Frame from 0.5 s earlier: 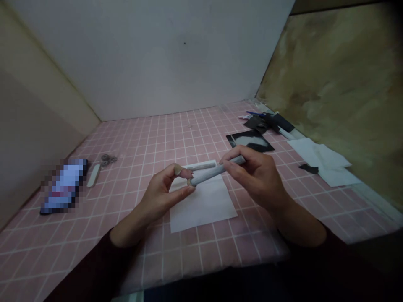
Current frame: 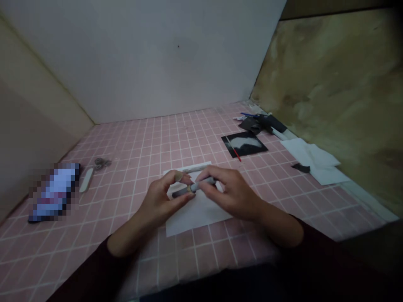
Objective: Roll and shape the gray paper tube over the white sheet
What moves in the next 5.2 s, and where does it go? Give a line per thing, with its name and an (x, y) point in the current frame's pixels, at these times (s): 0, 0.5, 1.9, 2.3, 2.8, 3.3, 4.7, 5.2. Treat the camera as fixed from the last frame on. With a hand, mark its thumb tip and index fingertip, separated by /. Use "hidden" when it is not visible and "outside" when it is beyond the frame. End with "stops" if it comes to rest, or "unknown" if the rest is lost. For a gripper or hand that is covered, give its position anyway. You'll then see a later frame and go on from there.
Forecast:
gray paper tube: (195, 187) (198, 183) (212, 172) (203, 180) (203, 177) (193, 185) (210, 177) (201, 183)
right hand: (205, 181)/(204, 185) (206, 176)/(205, 182) (213, 171)/(213, 171) (204, 179)/(204, 181) (207, 173)/(208, 178) (203, 181)/(205, 186) (211, 177)/(206, 176) (205, 182)/(201, 181)

